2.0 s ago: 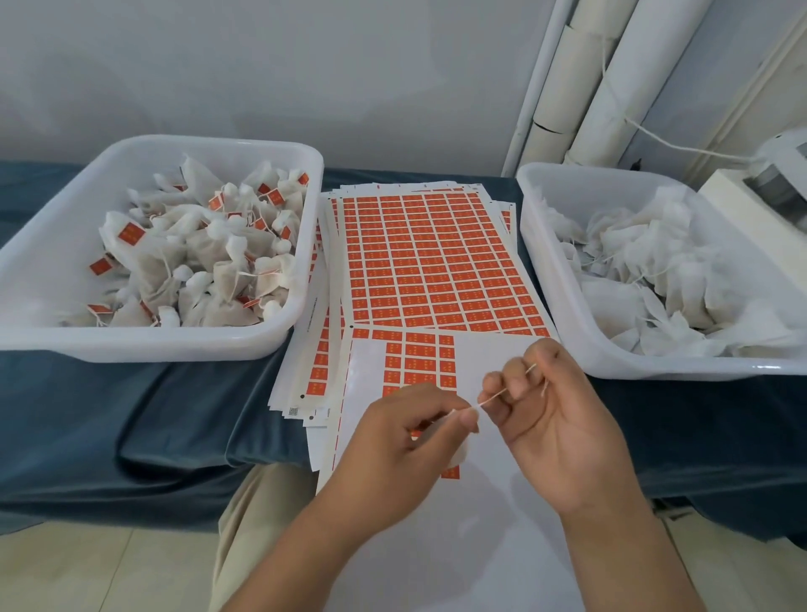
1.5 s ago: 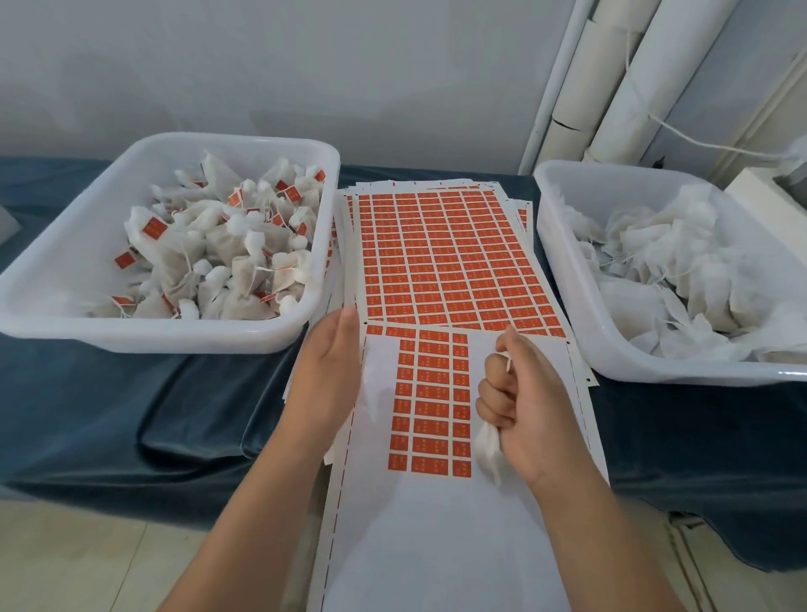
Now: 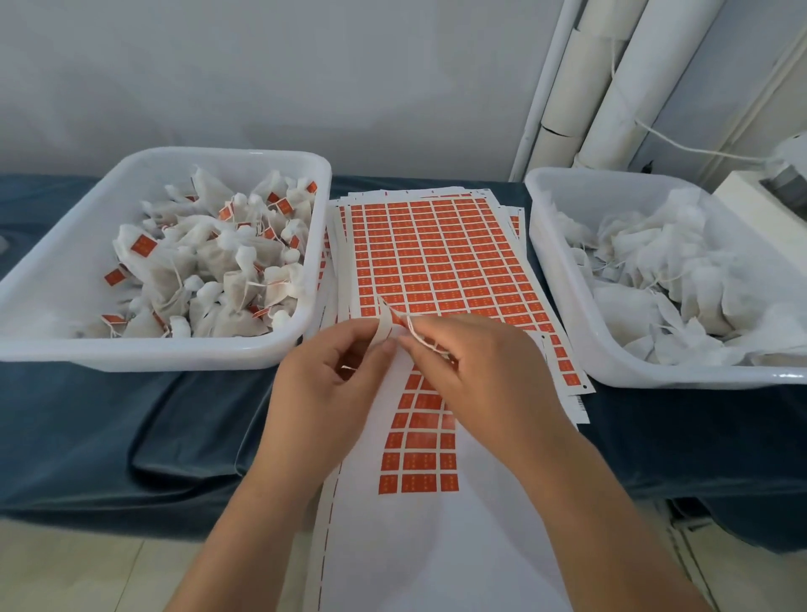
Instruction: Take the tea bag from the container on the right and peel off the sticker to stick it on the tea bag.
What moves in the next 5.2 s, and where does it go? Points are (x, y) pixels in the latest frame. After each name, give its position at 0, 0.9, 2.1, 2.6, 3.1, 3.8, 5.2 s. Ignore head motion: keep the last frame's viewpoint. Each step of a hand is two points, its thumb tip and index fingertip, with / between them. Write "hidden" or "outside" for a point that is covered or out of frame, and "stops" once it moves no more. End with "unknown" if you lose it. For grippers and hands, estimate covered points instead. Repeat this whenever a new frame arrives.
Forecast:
white tea bag with string: hidden (488, 412) (434, 432) (450, 454) (435, 455) (420, 448) (426, 465)
partly used sheet of orange stickers: (448, 480) (450, 484) (466, 501) stops
small orange sticker: (393, 314) (465, 311) (466, 372) (481, 396) (475, 398) (449, 391) (431, 402)
left hand: (389, 343)/(396, 331) (373, 343)/(369, 313) (459, 361)/(481, 363) (457, 379)/(475, 398) (473, 391)/(472, 408) (440, 377)/(457, 366) (417, 378)/(439, 406)
right hand: (400, 344)/(405, 336) (484, 305)/(472, 333) (475, 336)/(422, 340) (478, 337)/(431, 343) (470, 341)/(475, 387) (482, 349)/(466, 381) (455, 371)/(417, 387)

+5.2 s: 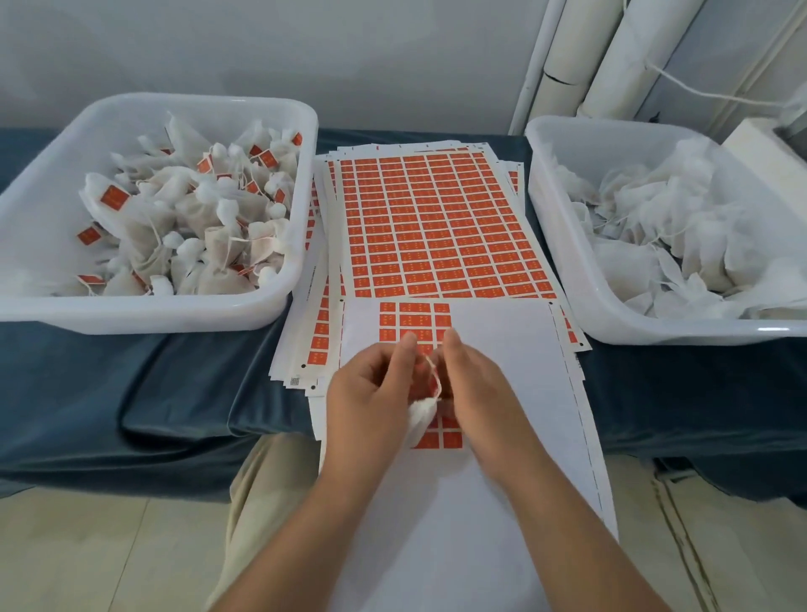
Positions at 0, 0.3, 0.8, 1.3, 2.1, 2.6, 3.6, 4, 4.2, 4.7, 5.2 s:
white tea bag with string: (420, 419) (421, 396) (408, 417) (400, 427) (406, 443) (406, 451) (411, 434) (419, 458) (417, 458) (406, 440) (406, 439)
small orange sticker: (425, 357) (418, 366) (425, 342) (428, 362) (425, 370) (413, 372) (416, 357) stops
left hand: (410, 334)/(433, 362) (474, 376)/(439, 346) (434, 347)/(401, 280) (419, 357)/(428, 352) (418, 370)/(419, 359) (443, 386)/(410, 340) (381, 333)/(409, 339) (407, 355)/(420, 381) (407, 354)/(419, 375) (407, 355)/(413, 363) (401, 352)/(415, 349)
right hand: (449, 325)/(410, 343) (425, 331)/(427, 348) (434, 337)/(433, 317) (431, 345)/(431, 298) (423, 347)/(422, 301) (428, 347)/(433, 303) (411, 358)/(395, 357) (401, 369)/(395, 390) (403, 370)/(394, 391) (409, 362)/(391, 359) (422, 354)/(405, 361)

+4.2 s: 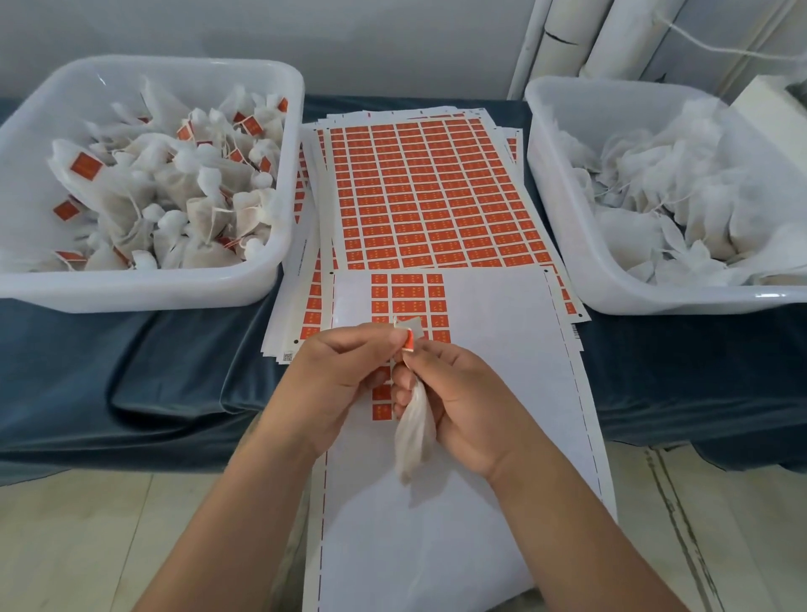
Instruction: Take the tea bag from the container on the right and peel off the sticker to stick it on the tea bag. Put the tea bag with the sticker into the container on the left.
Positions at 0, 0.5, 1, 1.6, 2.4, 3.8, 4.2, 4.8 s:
white tea bag with string: (415, 433) (403, 415) (403, 414) (415, 388) (238, 219) (114, 251) stops
white tea bag with string: hidden hidden hidden hidden hidden (632, 229) (605, 151) (505, 269)
small orange sticker: (409, 334) (410, 333) (408, 335) (418, 309) hidden hidden hidden hidden
left hand: (402, 328)/(415, 350) (402, 328)/(410, 337) (396, 325)/(411, 323) (406, 296)/(416, 305) (205, 36)/(221, 62) (464, 255)/(450, 309) (436, 270)/(444, 301) (559, 331)/(529, 213)
right hand: (398, 344)/(390, 366) (405, 336)/(386, 332) (418, 328)/(401, 335) (426, 305)/(415, 312) (436, 295)/(416, 294) (591, 210)/(578, 205) (632, 147)/(613, 135) (511, 253)/(533, 172)

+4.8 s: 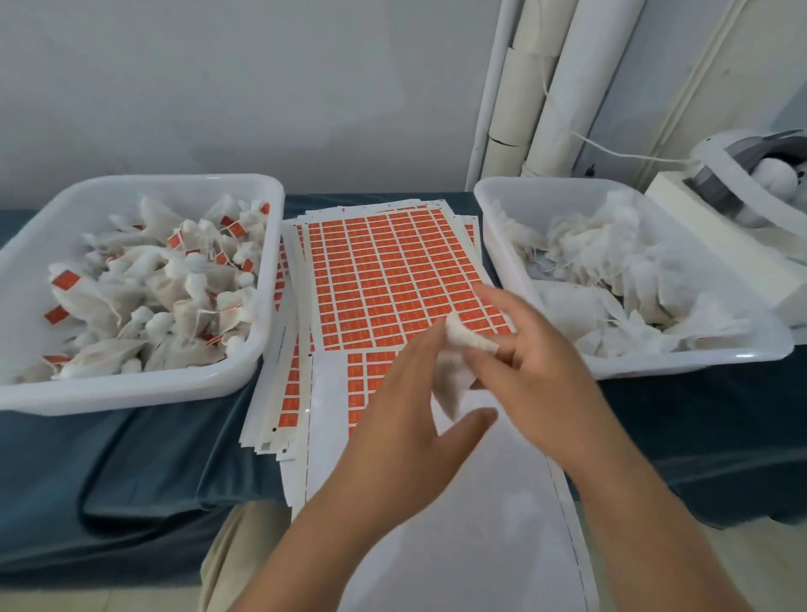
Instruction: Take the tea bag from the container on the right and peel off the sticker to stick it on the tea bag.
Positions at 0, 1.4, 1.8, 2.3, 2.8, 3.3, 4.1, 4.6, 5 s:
white tea bag with string: (456, 360) (405, 467) (423, 497) (502, 524) (454, 517) hidden hidden hidden (450, 531)
partly used sheet of orange stickers: (439, 486) (439, 486) (439, 486) (439, 486) (431, 496) (406, 462) (393, 469) (398, 478) (393, 492)
small orange sticker: (370, 492) (370, 492) (370, 492) (370, 492) (370, 492) (370, 492) (378, 437) (382, 442) (388, 449)
left hand: (505, 414)/(469, 314) (405, 414)/(413, 453) (428, 431)/(439, 477) (292, 488)/(254, 556) (346, 481)/(351, 465) (345, 453)/(351, 422) (334, 434)/(347, 405) (337, 438)/(350, 411) (343, 439)/(347, 414)
right hand: (462, 343)/(472, 276) (466, 396)/(482, 434) (481, 396)/(488, 438) (479, 387)/(503, 435) (431, 388)/(426, 419) (367, 449)/(367, 426) (354, 451)/(362, 450) (369, 451)/(370, 459) (381, 440)/(376, 463)

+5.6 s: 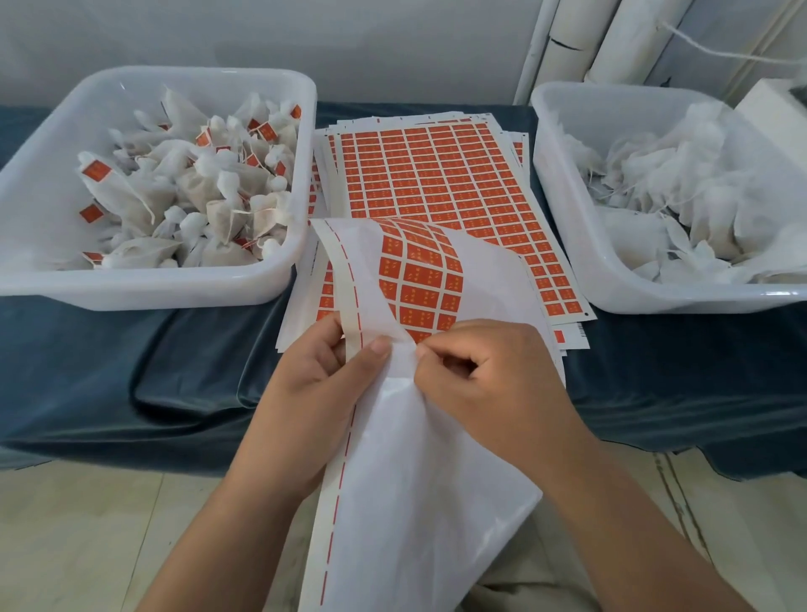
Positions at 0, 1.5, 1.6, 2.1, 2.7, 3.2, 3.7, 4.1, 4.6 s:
white tea bag with string: hidden (472, 395) (472, 389) (462, 356) (460, 375) (450, 401) (435, 386) (430, 397) (411, 388)
partly used sheet of orange stickers: (429, 394) (442, 382) stops
small orange sticker: (425, 350) (420, 282) (416, 284) (465, 317) (470, 320) (481, 340) (467, 332) (461, 335) (458, 330)
left hand: (381, 343)/(393, 315) (405, 282)/(421, 286) (402, 275)/(417, 282) (453, 309)/(475, 315) (461, 312)/(489, 318) (477, 334)/(487, 353) (466, 320)/(472, 356) (469, 323)/(473, 348) (428, 313)/(443, 322)
right hand: (422, 350)/(439, 386) (488, 302)/(468, 263) (489, 300)/(493, 234) (486, 281)/(484, 206) (475, 281)/(477, 212) (477, 287)/(464, 228) (488, 293)/(466, 261) (498, 291)/(469, 265) (496, 285)/(469, 264)

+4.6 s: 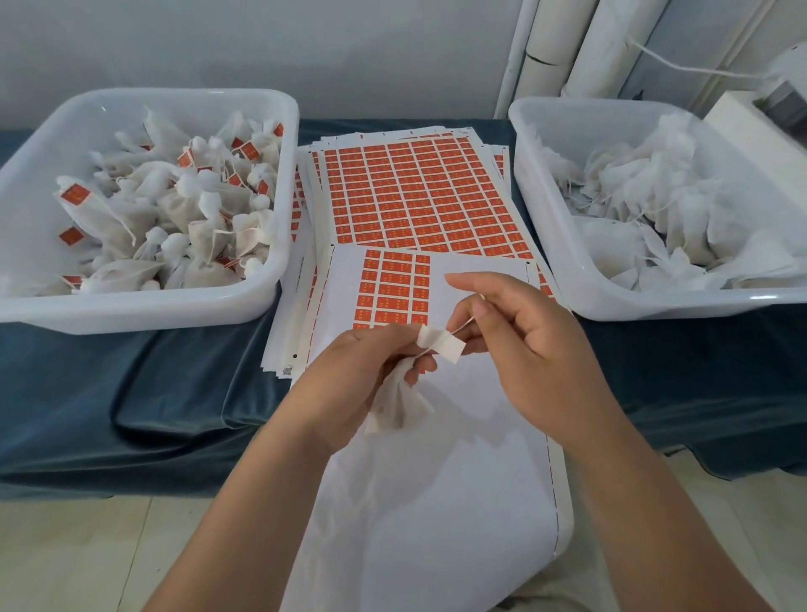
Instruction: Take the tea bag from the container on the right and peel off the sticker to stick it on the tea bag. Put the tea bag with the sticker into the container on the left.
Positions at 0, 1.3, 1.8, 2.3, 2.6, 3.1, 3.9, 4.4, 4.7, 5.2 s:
white tea bag with string: (396, 404) (396, 413) (391, 403) (394, 403) (391, 401) (392, 395) (117, 251) (111, 225) stops
white tea bag with string: (609, 245) (609, 245) (609, 245) (609, 245) (609, 245) (609, 245) (609, 245) (609, 245) (599, 246) (610, 227)
small orange sticker: (441, 343) (444, 359) (423, 330) (423, 331) (425, 335) (414, 322) (253, 244) (124, 182) stops
left hand: (411, 327)/(428, 335) (445, 348)/(445, 361) (411, 325)/(420, 326) (420, 325)/(431, 329) (418, 324)/(428, 330) (406, 312)/(411, 326) (89, 125)/(105, 149) (397, 262)/(404, 276) (427, 318)/(432, 331) (433, 331)/(435, 348)
right hand: (476, 299)/(449, 279) (449, 297)/(423, 273) (416, 335)/(417, 344) (426, 328)/(424, 340) (428, 331)/(421, 345) (446, 318)/(420, 331) (451, 346)/(432, 343) (632, 196)/(629, 202) (613, 238)/(622, 229) (643, 201)/(636, 176)

